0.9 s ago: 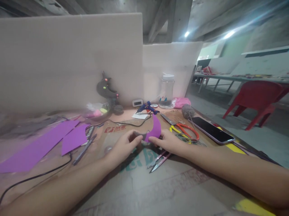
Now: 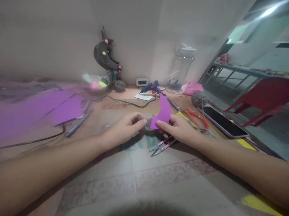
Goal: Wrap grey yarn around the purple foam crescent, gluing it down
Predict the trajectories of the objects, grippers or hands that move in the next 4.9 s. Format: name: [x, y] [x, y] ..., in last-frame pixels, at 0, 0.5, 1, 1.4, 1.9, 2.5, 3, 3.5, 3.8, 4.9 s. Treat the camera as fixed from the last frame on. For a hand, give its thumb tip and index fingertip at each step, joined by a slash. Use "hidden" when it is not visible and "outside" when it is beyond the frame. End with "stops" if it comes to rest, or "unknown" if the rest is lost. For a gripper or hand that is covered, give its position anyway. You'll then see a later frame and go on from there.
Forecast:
purple foam crescent partly wrapped in grey yarn: [162, 116] [166, 126] [164, 127] [165, 131] [161, 140] [156, 144] [157, 145] [162, 153] stops
pink thread snips: [163, 146] [163, 146] [163, 146] [160, 150] [171, 137] [172, 153] [171, 154] [176, 135] [163, 138] [162, 139]
left hand: [148, 120]/[144, 127] [152, 124]/[147, 130] [148, 121]/[143, 128] [151, 122]/[144, 131] [152, 127]/[144, 136] [154, 135]/[146, 146] [154, 136]/[146, 144] stops
right hand: [156, 123]/[162, 132] [162, 122]/[162, 127] [166, 121]/[167, 129] [168, 150]/[159, 143] [166, 147]/[161, 132] [163, 144]/[163, 146] [165, 146]/[163, 146] [169, 147]/[169, 131] [165, 143]/[161, 133] [166, 142]/[159, 135]

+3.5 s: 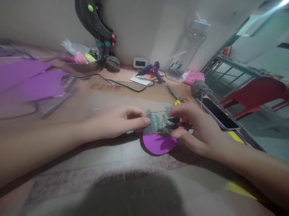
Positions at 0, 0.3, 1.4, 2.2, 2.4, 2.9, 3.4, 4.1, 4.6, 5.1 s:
pink thread snips: [176, 124] [160, 126] [159, 127] stops
right hand: [167, 136]/[167, 118] [162, 131]/[158, 120] [163, 130]/[155, 123] [164, 131]/[156, 123] [163, 132]/[155, 123] [163, 131]/[157, 124] [163, 132]/[156, 124] [163, 132]/[156, 123] stops

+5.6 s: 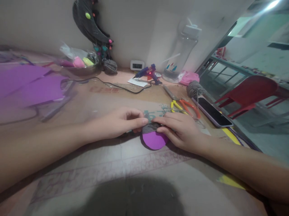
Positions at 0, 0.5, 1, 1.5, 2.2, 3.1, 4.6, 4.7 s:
purple foam crescent partly wrapped in grey yarn: [154, 138] [155, 138] [154, 133] [160, 126] [154, 120] [150, 119] [143, 116] [143, 116]
pink thread snips: [155, 126] [155, 126] [173, 133] [183, 101] [154, 146] [153, 137] stops
grey yarn strand: hidden hidden hidden hidden hidden [159, 125] [152, 124] [152, 124]
left hand: [149, 123]/[140, 131] [149, 122]/[141, 131] [148, 116]/[139, 128] [145, 110]/[138, 121] [145, 109]/[147, 105] [144, 105]/[140, 108] [138, 102]/[136, 104] [138, 103]/[137, 104]
right hand: [158, 130]/[152, 122] [158, 130]/[152, 123] [159, 136]/[159, 127] [179, 98]/[170, 103] [154, 148]/[156, 137] [157, 115]/[157, 120] [151, 80]/[152, 78] [150, 79]/[151, 76]

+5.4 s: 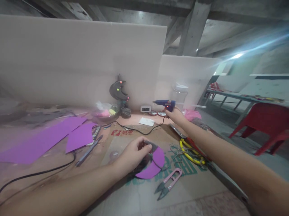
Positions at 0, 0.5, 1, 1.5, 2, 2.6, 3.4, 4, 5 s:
blue hot glue gun: [166, 104] [185, 129] [184, 153] [182, 158] [181, 159] [181, 159] [182, 159] [182, 158] [184, 156]
right hand: [164, 110]/[164, 111] [180, 135]/[180, 136] [177, 158]/[178, 159] [173, 164]/[178, 165] [173, 163]/[178, 165] [173, 163]/[177, 163] [173, 164]/[179, 165] [174, 161]/[180, 163] [175, 159]/[182, 160]

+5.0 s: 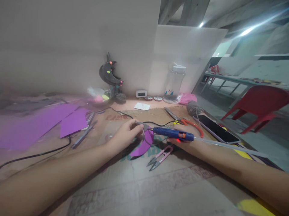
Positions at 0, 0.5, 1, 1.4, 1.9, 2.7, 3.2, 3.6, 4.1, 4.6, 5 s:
purple foam crescent partly wrapped in grey yarn: [148, 140] [148, 140] [149, 141] [151, 141] [152, 141] [151, 139] [149, 133] [149, 136] [150, 138] [150, 139] [152, 142]
blue hot glue gun: [175, 134] [175, 133] [175, 131] [177, 124] [160, 99] [151, 99] stops
grey yarn strand: [155, 146] [155, 146] [155, 146] [155, 146] [155, 146] [155, 146] [155, 137] [155, 127] [154, 131] stops
right hand: [167, 138]/[174, 138] [167, 136]/[174, 138] [167, 135]/[172, 136] [171, 129]/[175, 129] [157, 105]/[158, 101] [158, 102]/[158, 100] [156, 138]/[151, 130] [163, 127]/[162, 129] [162, 130]/[160, 132] [158, 130]/[157, 127] [159, 128]/[159, 131]

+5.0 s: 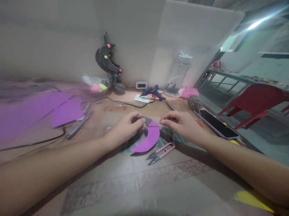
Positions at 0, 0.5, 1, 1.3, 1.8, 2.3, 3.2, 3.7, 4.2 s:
purple foam crescent partly wrapped in grey yarn: [153, 135] [152, 141] [153, 143] [153, 145] [153, 145] [155, 144] [155, 134] stops
left hand: [146, 120]/[143, 124] [147, 125]/[145, 129] [149, 128]/[147, 132] [149, 128]/[147, 132] [150, 129]/[148, 133] [148, 126]/[144, 132] [149, 120]/[145, 126] [148, 117]/[144, 123] [147, 116]/[143, 122]
right hand: [161, 121]/[161, 124] [159, 123]/[159, 126] [158, 123]/[159, 126] [158, 124]/[160, 127] [158, 125]/[157, 127] [157, 124]/[155, 128] [159, 123]/[160, 129] [156, 127]/[159, 132] [160, 121]/[163, 125]

